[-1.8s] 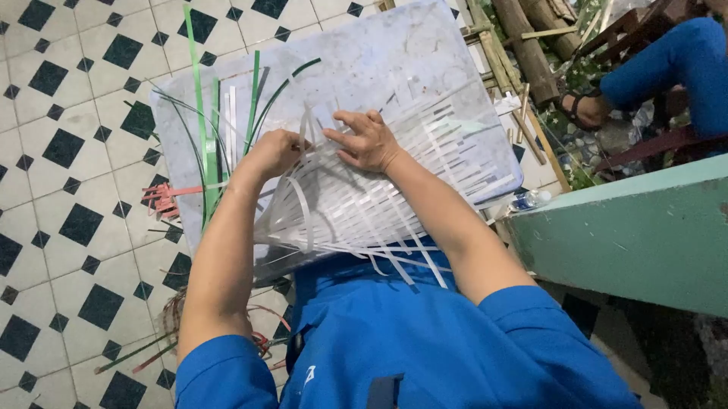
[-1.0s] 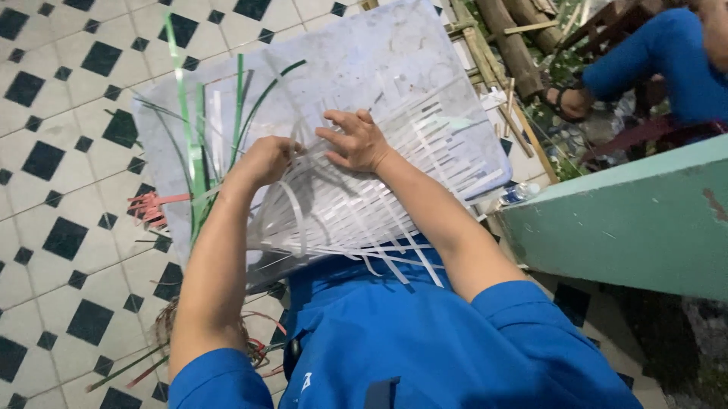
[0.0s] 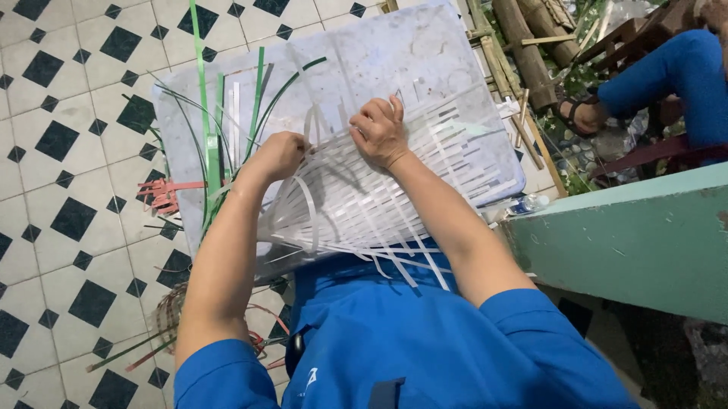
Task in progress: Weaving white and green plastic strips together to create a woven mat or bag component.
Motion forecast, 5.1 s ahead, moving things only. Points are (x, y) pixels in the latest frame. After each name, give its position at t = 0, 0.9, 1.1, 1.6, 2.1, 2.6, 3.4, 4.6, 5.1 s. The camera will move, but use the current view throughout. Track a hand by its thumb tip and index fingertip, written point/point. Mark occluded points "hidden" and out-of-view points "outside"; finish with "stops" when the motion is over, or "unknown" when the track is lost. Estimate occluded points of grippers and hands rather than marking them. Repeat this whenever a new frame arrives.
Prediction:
left hand: (298, 154)/(308, 153) (312, 154)/(321, 150) (317, 156)/(328, 152) (315, 153)/(326, 150) (308, 150)/(328, 147) (313, 149)/(327, 144) (313, 145)/(318, 142) (325, 141)/(328, 140) (326, 141)/(331, 139)
right hand: (348, 128)/(354, 123) (347, 130)/(359, 127) (349, 129)/(360, 126) (346, 132)/(352, 119) (352, 125)/(356, 122) (352, 124)/(354, 122) (344, 139)/(353, 120) (363, 126)/(364, 113) (361, 125)/(358, 115)

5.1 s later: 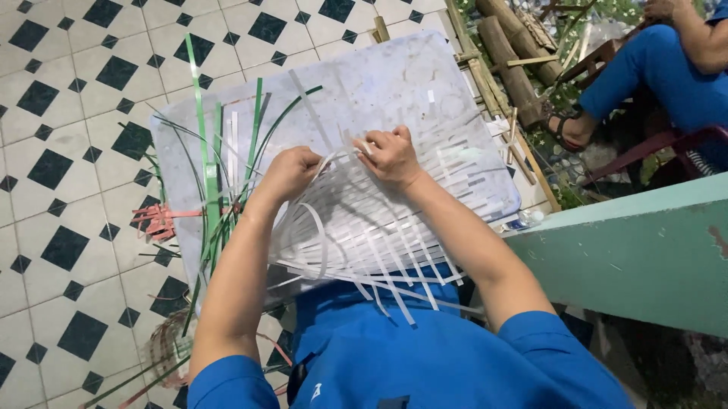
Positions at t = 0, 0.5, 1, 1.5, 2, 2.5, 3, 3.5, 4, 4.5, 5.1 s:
left hand: (324, 167)/(329, 166) (299, 175)/(308, 168) (328, 173)/(334, 169) (336, 162)/(344, 159) (339, 186)/(337, 173) (337, 181)/(336, 175) (334, 178)/(335, 174) stops
right hand: (358, 151)/(355, 142) (372, 150)/(368, 150) (354, 167)/(362, 143) (354, 164)/(363, 135) (356, 158)/(364, 158) (364, 154)/(372, 161) (383, 146)/(378, 131) (413, 136)/(400, 130) (445, 112)/(436, 110) (426, 134)/(429, 128) (414, 114)/(407, 96)

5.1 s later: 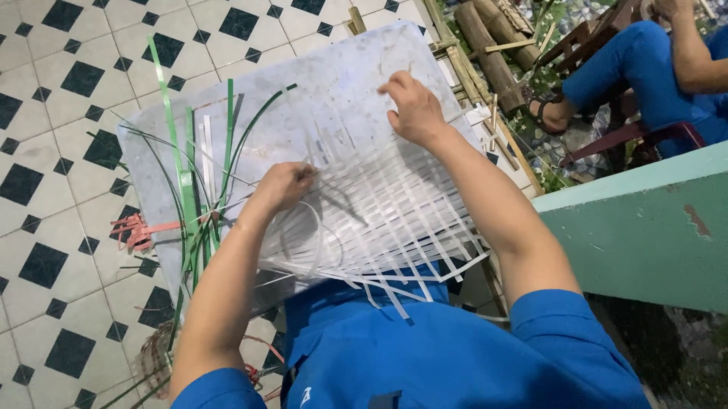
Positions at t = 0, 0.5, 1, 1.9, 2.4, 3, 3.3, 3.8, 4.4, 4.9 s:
left hand: (311, 179)/(317, 177) (313, 185)/(315, 179) (294, 161)/(299, 153) (281, 121)/(295, 142) (353, 147)/(357, 147) (345, 158)/(354, 146) (339, 148)/(342, 145) (340, 157)/(343, 153) (336, 146)/(350, 153) (339, 154)/(349, 155)
right hand: (391, 110)/(383, 92) (388, 140)/(391, 134) (387, 140)/(394, 138) (388, 138)/(395, 135) (387, 137)/(392, 133) (373, 195)/(372, 192) (372, 191)/(371, 195) (359, 192)/(363, 187) (360, 192)/(361, 181) (357, 192)/(349, 176)

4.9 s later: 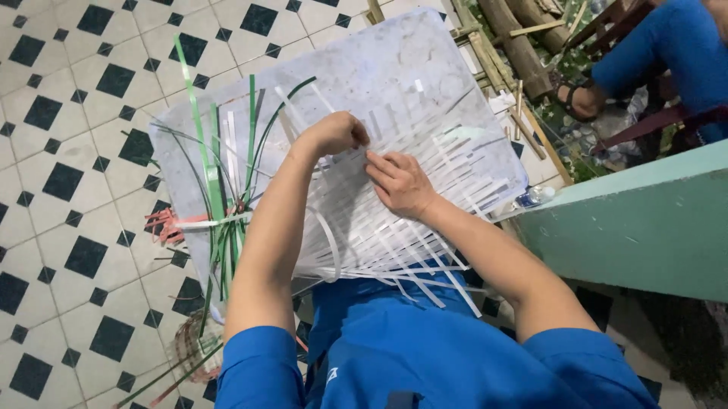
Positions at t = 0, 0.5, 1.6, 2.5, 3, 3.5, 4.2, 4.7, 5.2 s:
left hand: (357, 146)/(367, 146) (356, 148)/(369, 141) (366, 133)/(370, 129) (369, 141)/(370, 134) (369, 149)/(368, 146) (367, 154)/(370, 147) (366, 125)/(372, 122) (378, 131)/(378, 111) (376, 101)/(382, 102)
right hand: (375, 183)/(366, 168) (375, 183)/(368, 169) (378, 181)/(375, 161) (377, 180)/(377, 160) (377, 181)/(376, 155) (374, 181)/(374, 159) (385, 183)/(376, 162) (380, 184)/(382, 170) (380, 184)/(371, 154)

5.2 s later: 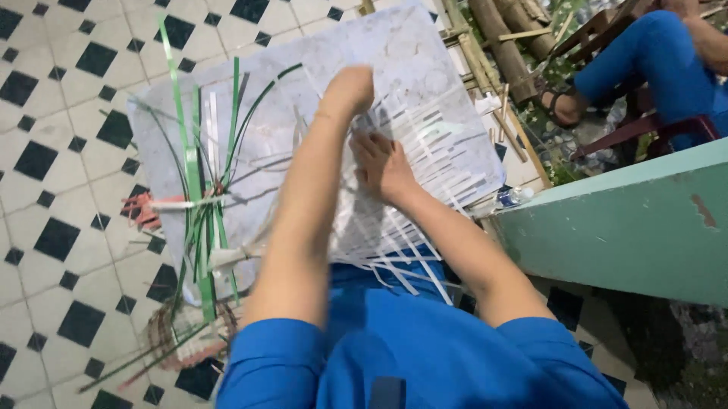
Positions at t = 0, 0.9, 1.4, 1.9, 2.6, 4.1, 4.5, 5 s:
left hand: (361, 88)/(367, 90) (355, 111)/(358, 92) (359, 118)/(361, 99) (365, 112)/(372, 84) (365, 117)/(376, 100) (367, 125)/(380, 104) stops
right hand: (360, 171)/(352, 140) (374, 170)/(368, 160) (359, 169)/(361, 155) (360, 168)/(363, 157) (358, 165)/(363, 157) (362, 159)/(371, 129) (361, 148)/(366, 127) (367, 150)/(368, 132)

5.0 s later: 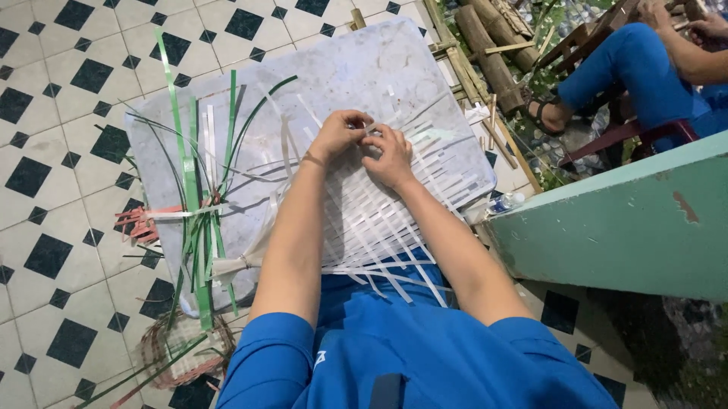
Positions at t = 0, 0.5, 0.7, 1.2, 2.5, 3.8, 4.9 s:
white woven plastic strip mat: (358, 195) (358, 195) (358, 195) (360, 196) (358, 195) (357, 201) (339, 212)
left hand: (364, 133)/(373, 119) (359, 127)/(361, 118) (365, 129)/(363, 122) (365, 133)/(367, 126) (360, 131)/(369, 124) (338, 90)/(346, 89) (231, 203)/(232, 197)
right hand: (362, 161)/(362, 144) (366, 157)/(368, 149) (366, 158)/(368, 148) (364, 159)/(362, 148) (386, 145)/(388, 112) (385, 136)/(390, 119) (357, 154)/(349, 140)

